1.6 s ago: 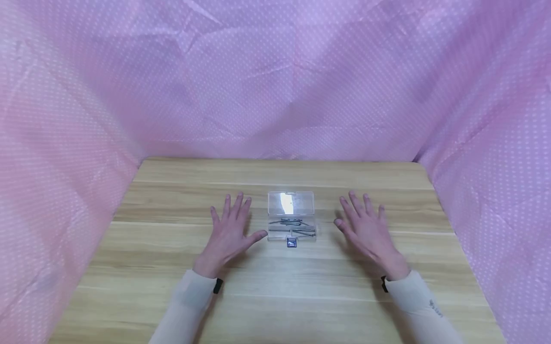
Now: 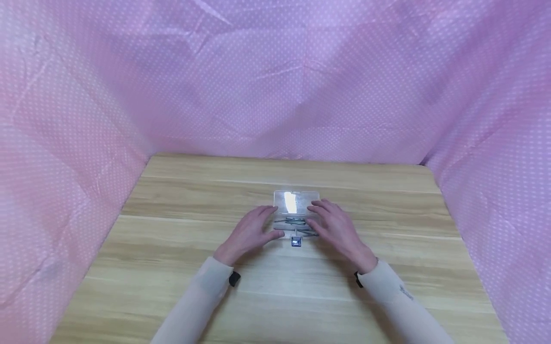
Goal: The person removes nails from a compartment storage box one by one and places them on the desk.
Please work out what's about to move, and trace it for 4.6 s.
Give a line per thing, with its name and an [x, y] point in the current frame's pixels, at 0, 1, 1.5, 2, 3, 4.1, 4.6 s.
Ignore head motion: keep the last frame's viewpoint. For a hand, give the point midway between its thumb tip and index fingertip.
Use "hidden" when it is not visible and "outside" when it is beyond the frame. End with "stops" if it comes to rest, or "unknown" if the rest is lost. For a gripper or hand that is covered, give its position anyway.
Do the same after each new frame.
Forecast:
silver metal nail: hidden hidden hidden [291, 216] [301, 222] [319, 217] [334, 215]
right hand: [306, 217] [300, 222] [296, 220] [296, 220] [306, 224] [326, 221] [340, 218]

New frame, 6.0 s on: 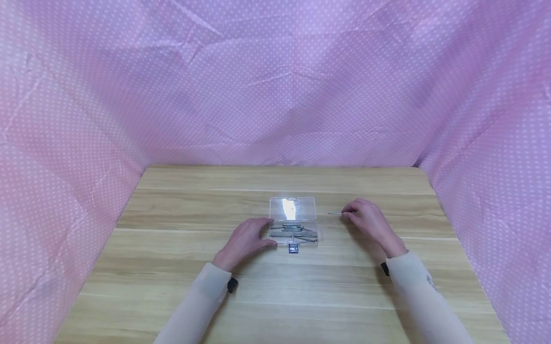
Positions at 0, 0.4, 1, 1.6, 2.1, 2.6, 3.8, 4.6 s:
right hand: [344, 215] [340, 216] [338, 219] [338, 221] [341, 222] [331, 223] [303, 228] [302, 232]

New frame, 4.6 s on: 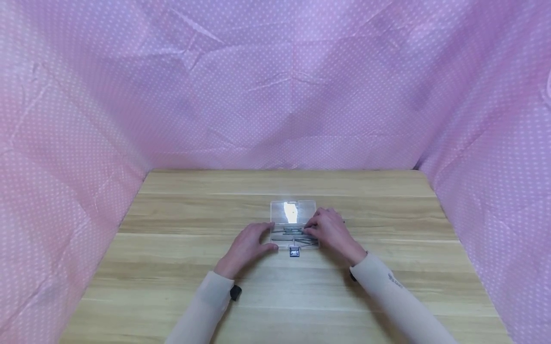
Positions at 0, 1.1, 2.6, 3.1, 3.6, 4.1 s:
silver metal nail: hidden [297, 231] [303, 228] [311, 228] [317, 228] [323, 227]
right hand: [303, 234] [304, 235] [309, 233] [317, 232] [323, 231] [328, 231]

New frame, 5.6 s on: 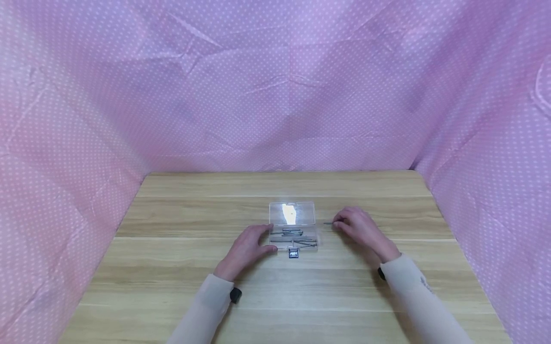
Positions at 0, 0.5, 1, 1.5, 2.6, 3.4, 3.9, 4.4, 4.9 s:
right hand: [334, 227] [332, 226] [332, 226] [332, 227] [328, 226] [312, 240] [307, 245] stops

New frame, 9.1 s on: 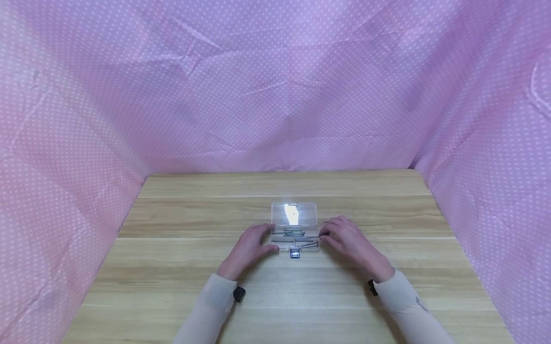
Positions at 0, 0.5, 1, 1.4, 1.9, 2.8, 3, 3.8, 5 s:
silver metal nail: [314, 236] [323, 234] [328, 231] [332, 228] stops
right hand: [320, 241] [327, 237] [333, 233] [337, 231] [340, 228] [336, 228] [336, 228] [339, 230] [333, 229]

